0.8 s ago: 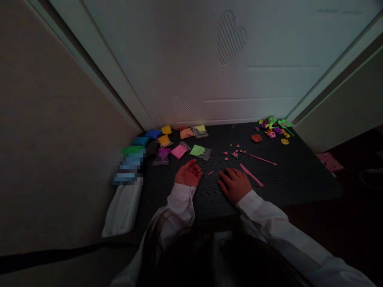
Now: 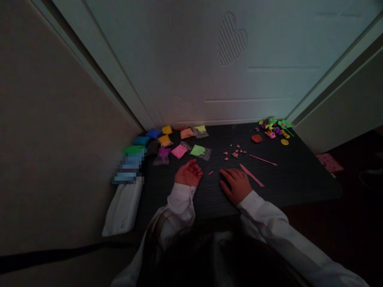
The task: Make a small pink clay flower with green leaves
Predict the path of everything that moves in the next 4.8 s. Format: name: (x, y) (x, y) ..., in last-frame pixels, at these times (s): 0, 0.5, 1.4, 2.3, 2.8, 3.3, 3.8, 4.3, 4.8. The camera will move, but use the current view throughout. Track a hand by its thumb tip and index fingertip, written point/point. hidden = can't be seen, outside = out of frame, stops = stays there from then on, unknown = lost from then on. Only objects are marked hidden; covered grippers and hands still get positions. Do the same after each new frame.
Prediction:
left hand: (189, 164)/(194, 161) (203, 168)/(205, 165) (214, 176)/(213, 168) (213, 177)/(214, 170) (215, 180)/(214, 175) (214, 178)/(215, 178) (214, 177)/(214, 177) (214, 178)/(215, 178) (213, 175)/(213, 175)
right hand: (223, 183)/(221, 171) (225, 174)/(224, 173) (219, 177)/(219, 168) (216, 180)/(216, 172) stops

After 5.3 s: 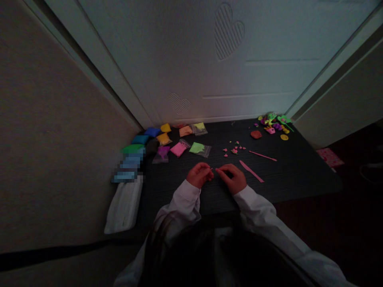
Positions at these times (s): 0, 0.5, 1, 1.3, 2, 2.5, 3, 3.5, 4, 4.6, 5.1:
left hand: (211, 170)/(209, 168) (210, 169)/(209, 165) (212, 170)/(207, 165) (214, 172)/(209, 166) (214, 173)/(211, 168) (215, 173)/(211, 168) (216, 174)/(215, 171) stops

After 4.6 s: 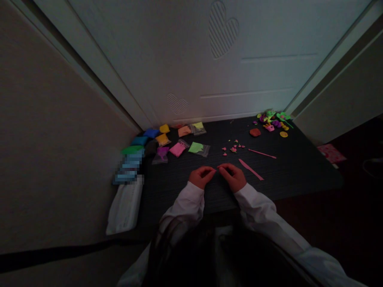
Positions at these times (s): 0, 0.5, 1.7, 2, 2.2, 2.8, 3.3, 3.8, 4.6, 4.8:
pink plastic clay knife: (251, 169) (251, 169) (251, 169) (251, 169) (251, 169) (251, 169) (251, 169) (249, 169) (216, 172) (216, 172)
left hand: (215, 172)/(214, 171) (214, 172)/(214, 171) (200, 165)/(199, 164) (203, 167)/(204, 165) (207, 170)/(207, 167) (205, 170)/(208, 167) (209, 171)/(210, 167) (210, 170)/(209, 170) stops
right hand: (221, 170)/(218, 169) (219, 172)/(217, 169) (218, 170)/(217, 169) (221, 168)/(218, 164) (224, 167)/(220, 162) (222, 168)/(220, 163) (230, 165)/(227, 160) (241, 165)/(243, 165) (217, 175)/(213, 171) (217, 175)/(214, 173)

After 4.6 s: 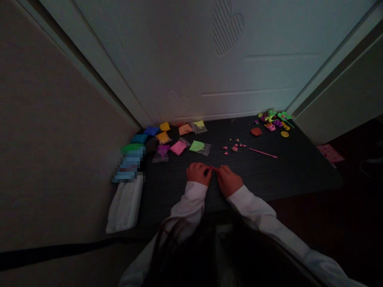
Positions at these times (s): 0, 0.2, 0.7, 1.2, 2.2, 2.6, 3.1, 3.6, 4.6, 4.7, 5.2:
pink plastic clay knife: (218, 171) (217, 171) (215, 169) (221, 170) (248, 162) (253, 166) stops
small pink clay petal: hidden hidden hidden hidden hidden hidden (206, 170) (214, 168) (230, 165) (230, 165) (226, 167)
left hand: (210, 170)/(209, 169) (211, 170)/(210, 169) (209, 171)/(209, 170) (208, 170)/(208, 166) (207, 167)/(207, 167) (206, 167)/(204, 172) (207, 169)/(208, 176) (201, 164)/(208, 172) stops
right hand: (218, 174)/(214, 169) (218, 174)/(215, 172) (217, 172)/(215, 172) (224, 175)/(218, 170) (250, 165)/(247, 161) (239, 167)/(237, 163) (209, 177)/(205, 172) (222, 170)/(222, 169) (231, 165)/(233, 164) (231, 165)/(232, 163) (228, 168)/(228, 167)

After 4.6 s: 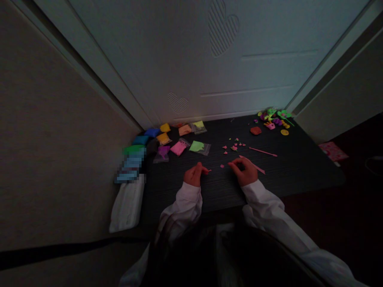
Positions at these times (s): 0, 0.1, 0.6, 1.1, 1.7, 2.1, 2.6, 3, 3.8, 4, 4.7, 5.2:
small pink clay petal: (229, 164) (229, 164) (226, 167) hidden hidden hidden hidden hidden hidden hidden hidden (221, 169)
right hand: (230, 164)/(233, 163) (231, 164)/(232, 162) (227, 168)/(227, 166) (220, 178)/(218, 172) (224, 185)/(220, 176) (223, 184)/(220, 174) (223, 187)/(218, 176) (222, 187)/(218, 177) (222, 187)/(218, 177) (222, 187)/(217, 177) (224, 185)/(218, 173) (222, 172)/(220, 170)

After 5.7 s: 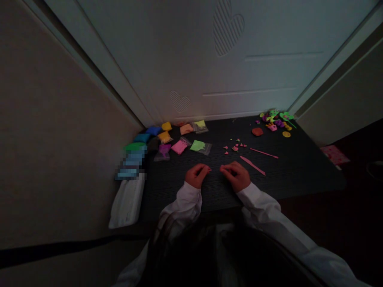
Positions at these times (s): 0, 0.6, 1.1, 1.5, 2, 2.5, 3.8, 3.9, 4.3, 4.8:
small pink clay petal: (221, 169) (216, 170) (213, 169) (211, 168) (211, 168) (211, 169) (214, 169) stops
left hand: (208, 167)/(210, 170) (209, 168)/(211, 165) (206, 168)/(209, 164) (211, 170)/(207, 163) (209, 168)/(207, 163) (211, 170)/(207, 163) (214, 172)/(210, 164) stops
right hand: (222, 171)/(221, 169) (218, 172)/(217, 169) (217, 175)/(214, 169) (218, 178)/(210, 168) (218, 177)/(211, 168) (220, 174)/(215, 165) (217, 171)/(215, 171) stops

